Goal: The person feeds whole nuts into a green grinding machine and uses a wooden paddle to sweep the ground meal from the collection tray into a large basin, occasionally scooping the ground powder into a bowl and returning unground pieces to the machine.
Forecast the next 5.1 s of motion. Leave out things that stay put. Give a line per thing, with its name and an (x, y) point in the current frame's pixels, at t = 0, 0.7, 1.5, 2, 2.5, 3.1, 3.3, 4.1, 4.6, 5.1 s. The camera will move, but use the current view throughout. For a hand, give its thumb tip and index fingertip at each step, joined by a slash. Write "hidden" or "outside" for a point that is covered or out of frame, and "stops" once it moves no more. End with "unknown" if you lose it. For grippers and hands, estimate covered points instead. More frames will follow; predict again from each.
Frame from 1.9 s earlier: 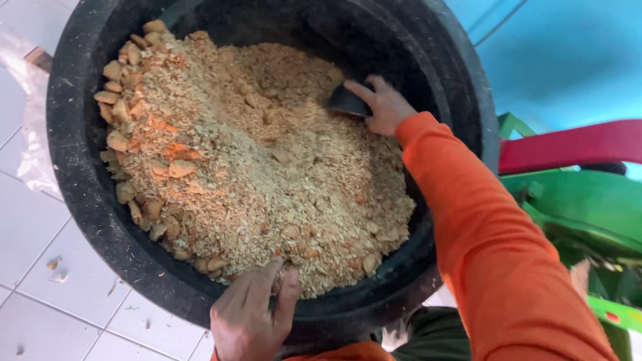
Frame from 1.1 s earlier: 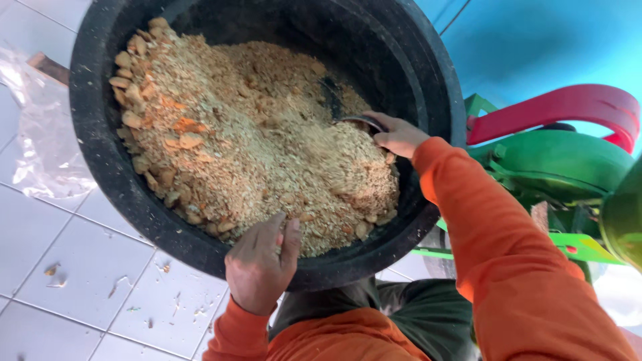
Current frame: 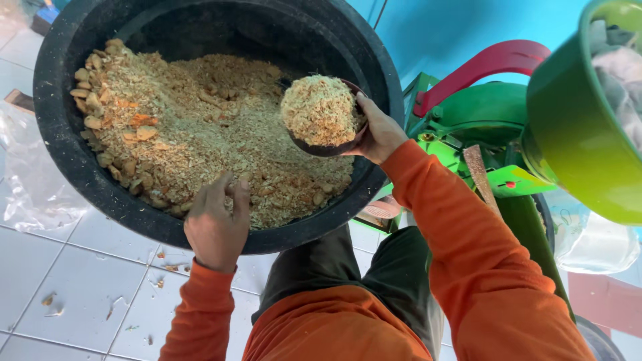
dark plastic scoop bowl with maroon inside: (326, 120) (386, 142) (528, 246) (531, 247) (535, 249) (572, 269) (575, 272) (540, 248) (531, 233) (555, 248)
long wooden paddle: (483, 186) (483, 186) (483, 186) (483, 186) (482, 192) (475, 194) (475, 187) (529, 197) (535, 197) (535, 197)
left hand: (244, 182)/(231, 175) (323, 98)/(321, 74) (500, 181)/(492, 181) (490, 186)/(475, 179) (443, 189)/(467, 186) (442, 170)/(454, 160) (429, 155)/(450, 145) (489, 174)/(496, 161) (459, 198)/(480, 180) (449, 225)/(478, 205)
right hand: (359, 89)/(337, 91) (437, 111)/(394, 112) (576, 237)/(540, 216) (587, 239)/(551, 211) (595, 245)/(556, 219) outside/(594, 233) outside/(596, 235) (573, 243)/(582, 223) (508, 247)/(556, 224) (518, 268)/(584, 254)

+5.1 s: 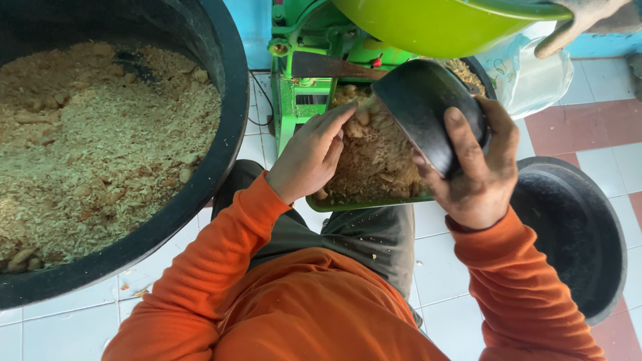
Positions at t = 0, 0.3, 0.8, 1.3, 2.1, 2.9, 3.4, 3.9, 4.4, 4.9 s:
dark plastic scoop bowl with maroon inside: (429, 116) (430, 120) (399, 118) (269, 53) (77, 83) (146, 73) stops
long wooden paddle: (359, 71) (359, 71) (359, 71) (359, 71) (359, 71) (359, 71) (389, 70) (387, 73) (524, 132) (511, 163)
left hand: (338, 138)/(352, 104) (342, 141)/(356, 97) (333, 113)/(334, 98) (223, 96)/(225, 114) (58, 87)/(77, 118) (270, 118)/(268, 96) (257, 153)/(268, 129) (319, 115)/(338, 86) (411, 124)/(394, 118) (342, 79)/(330, 77)
right hand: (412, 153)/(451, 111) (419, 172)/(458, 132) (422, 204)/(461, 127) (380, 177)/(361, 145) (385, 154)/(380, 142) (357, 112)/(364, 117) (414, 87)/(432, 58) (462, 72)/(470, 72) outside (637, 221)/(618, 211)

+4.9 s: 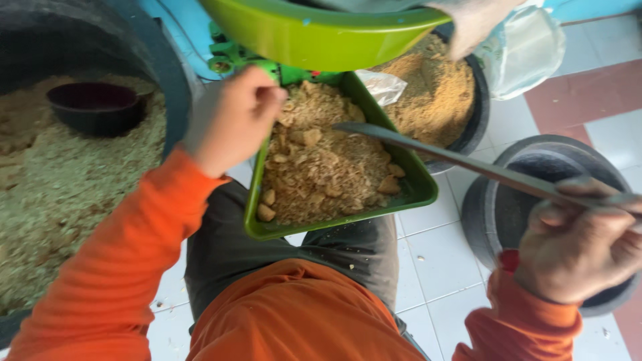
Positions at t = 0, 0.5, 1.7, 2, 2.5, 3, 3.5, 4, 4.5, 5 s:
long wooden paddle: (471, 163) (416, 122) (406, 161) (400, 159) (392, 144) (380, 147) (381, 129) (387, 121) (375, 139) (381, 148)
left hand: (283, 92)/(272, 91) (190, 228)/(180, 227) (308, 102)/(307, 104) (302, 105)/(302, 106) (282, 138)/(288, 136) (275, 119)/(270, 121) (283, 116)/(277, 115) (282, 112)/(272, 122) (278, 111)/(271, 121) (284, 111)/(277, 122)
right hand: (613, 218)/(596, 206) (465, 140)/(504, 142) (434, 199)/(477, 204) (418, 191)/(455, 194) (420, 184)/(462, 189) (416, 177)/(455, 182) (410, 151)/(451, 152) (431, 127)/(470, 135) (404, 159)/(441, 160) (407, 180)/(438, 179)

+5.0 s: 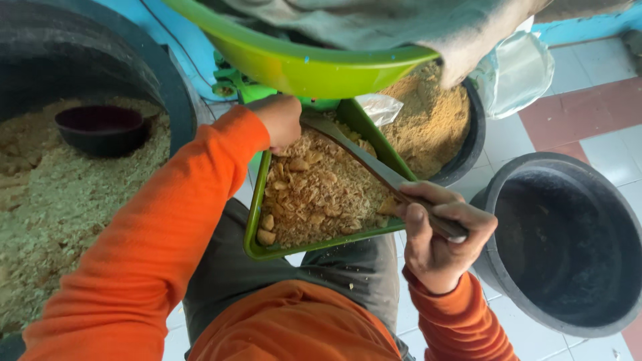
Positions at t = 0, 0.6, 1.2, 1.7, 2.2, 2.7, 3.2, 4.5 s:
long wooden paddle: (379, 168) (375, 167) (431, 176) (408, 176) (395, 168) (393, 169) (369, 162) (357, 182)
left hand: (285, 132)/(278, 143) (290, 173)/(287, 173) (309, 163)/(337, 157) (282, 173)/(292, 163) (284, 163)/(276, 171) (289, 134)/(294, 128) (286, 120)/(290, 120) (270, 160)/(282, 146)
right hand: (405, 200)/(436, 199) (392, 209)/(423, 210) (517, 207)/(561, 209) (430, 213)/(483, 198) (427, 189)/(469, 191) (433, 196)/(466, 203) (395, 194)/(420, 192) (372, 210)/(405, 206)

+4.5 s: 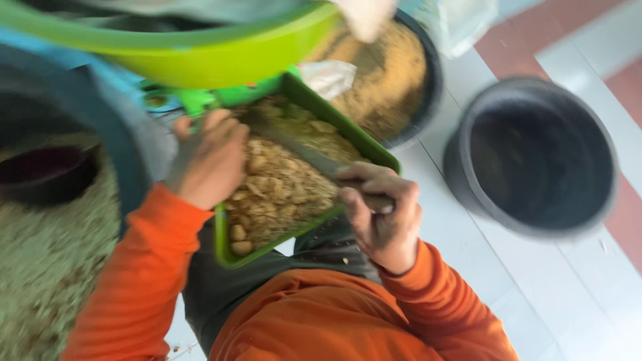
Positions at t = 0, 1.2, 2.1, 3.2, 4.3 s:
long wooden paddle: (319, 160) (353, 170) (308, 149) (341, 155) (320, 159)
left hand: (232, 159)/(240, 142) (243, 116)/(250, 110) (253, 190)/(257, 178) (243, 129)/(246, 119) (229, 171)/(240, 166)
right hand: (342, 184)/(372, 171) (337, 215)/(362, 212) (347, 181)/(371, 173) (374, 190)/(395, 185) (355, 176)/(378, 172)

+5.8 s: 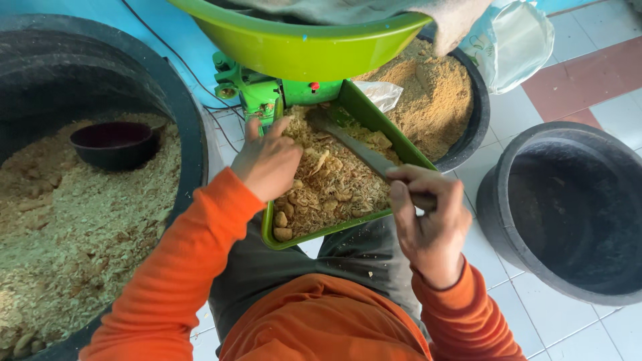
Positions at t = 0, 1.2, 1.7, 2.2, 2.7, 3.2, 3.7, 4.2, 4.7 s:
long wooden paddle: (369, 156) (443, 172) (385, 164) (361, 141) (421, 174) (359, 168) (346, 148) (368, 140) (471, 170)
left hand: (282, 167)/(284, 166) (300, 146)/(297, 152) (295, 164)/(302, 155) (318, 164)/(316, 167) (290, 140)/(289, 144) (282, 175)/(279, 180) (282, 169)/(284, 171) (284, 164)/(290, 166) (312, 136)/(320, 131)
right hand: (407, 191)/(427, 191) (496, 180)/(532, 185) (417, 188)/(442, 189) (376, 174)/(398, 171) (485, 192)/(513, 190) (397, 196)/(420, 196) (358, 183)/(377, 177) (394, 169)/(412, 166) (542, 188)/(568, 191)

